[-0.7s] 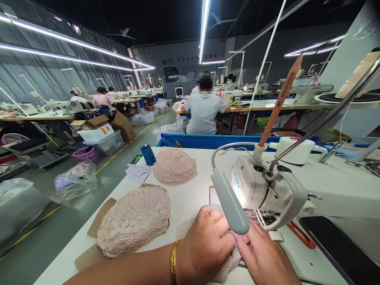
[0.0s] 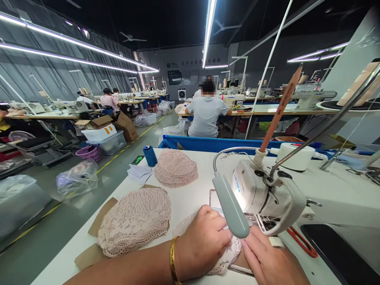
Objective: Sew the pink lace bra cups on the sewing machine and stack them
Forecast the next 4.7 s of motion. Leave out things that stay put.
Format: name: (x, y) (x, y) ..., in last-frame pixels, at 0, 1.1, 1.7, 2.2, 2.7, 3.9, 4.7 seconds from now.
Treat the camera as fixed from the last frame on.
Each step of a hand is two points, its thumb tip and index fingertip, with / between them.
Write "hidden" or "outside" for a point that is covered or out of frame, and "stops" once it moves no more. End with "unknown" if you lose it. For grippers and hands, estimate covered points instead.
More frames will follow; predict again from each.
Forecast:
pink lace bra cup: (226, 255) (205, 227) (217, 227) (216, 233) (217, 230) (214, 219) (215, 215)
left hand: (231, 238)/(228, 237) (227, 256)/(227, 252) (224, 236)/(231, 238) (224, 253)/(225, 257) (226, 254)/(224, 258) (227, 245)/(220, 249) (229, 237)/(221, 234)
right hand: (248, 244)/(239, 236) (245, 243)/(240, 249) (241, 234)/(243, 248) (248, 252)/(242, 259) (253, 255)/(241, 257) (255, 250)/(241, 247) (252, 248)/(235, 233)

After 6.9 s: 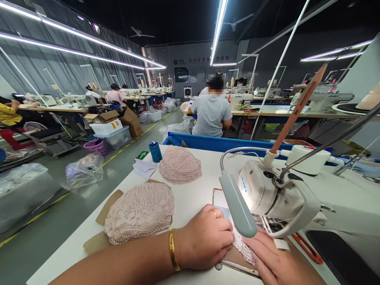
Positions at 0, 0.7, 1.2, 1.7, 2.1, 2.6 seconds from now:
pink lace bra cup: (239, 241) (242, 234) (239, 241) (238, 235) (236, 231) (233, 224)
left hand: (231, 246)/(224, 245) (238, 239)/(233, 234) (234, 253)/(227, 253) (233, 246)/(225, 247) (231, 240)/(225, 242) (233, 237)/(229, 235)
right hand: (252, 254)/(240, 239) (247, 242)/(240, 235) (256, 253)/(244, 254) (251, 249)/(242, 240) (254, 249)/(242, 247) (253, 248)/(239, 230)

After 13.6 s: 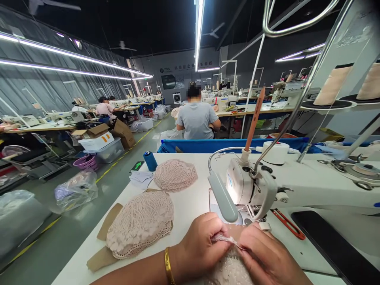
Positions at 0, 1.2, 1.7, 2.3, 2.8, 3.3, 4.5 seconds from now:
pink lace bra cup: (229, 265) (233, 271) (232, 273) (238, 270) (242, 260) (242, 257) (239, 248)
left hand: (226, 244)/(223, 244) (230, 252)/(225, 256) (232, 250)/(232, 258) (243, 259)/(234, 249) (238, 251)/(227, 246) (240, 253)/(228, 241) (238, 259)/(222, 245)

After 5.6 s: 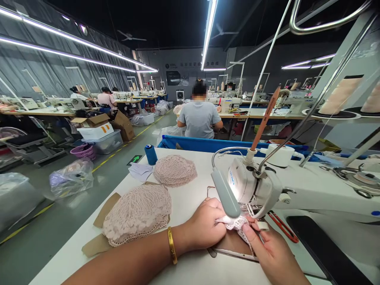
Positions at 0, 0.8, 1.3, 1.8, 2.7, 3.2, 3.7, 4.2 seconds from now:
pink lace bra cup: (236, 225) (233, 226) (235, 228) (234, 228) (232, 228) (233, 237) (233, 237) (229, 232)
left hand: (220, 225)/(220, 225) (223, 234)/(229, 231) (227, 230)/(225, 227) (239, 236)/(237, 229) (241, 244)/(239, 233) (226, 255)/(222, 257) (224, 251)/(218, 255) (225, 241)/(219, 246)
right hand: (243, 226)/(235, 218) (240, 226)/(233, 224) (240, 222)/(234, 222) (239, 222)/(232, 218) (239, 222)/(234, 224) (244, 249)/(242, 258) unknown

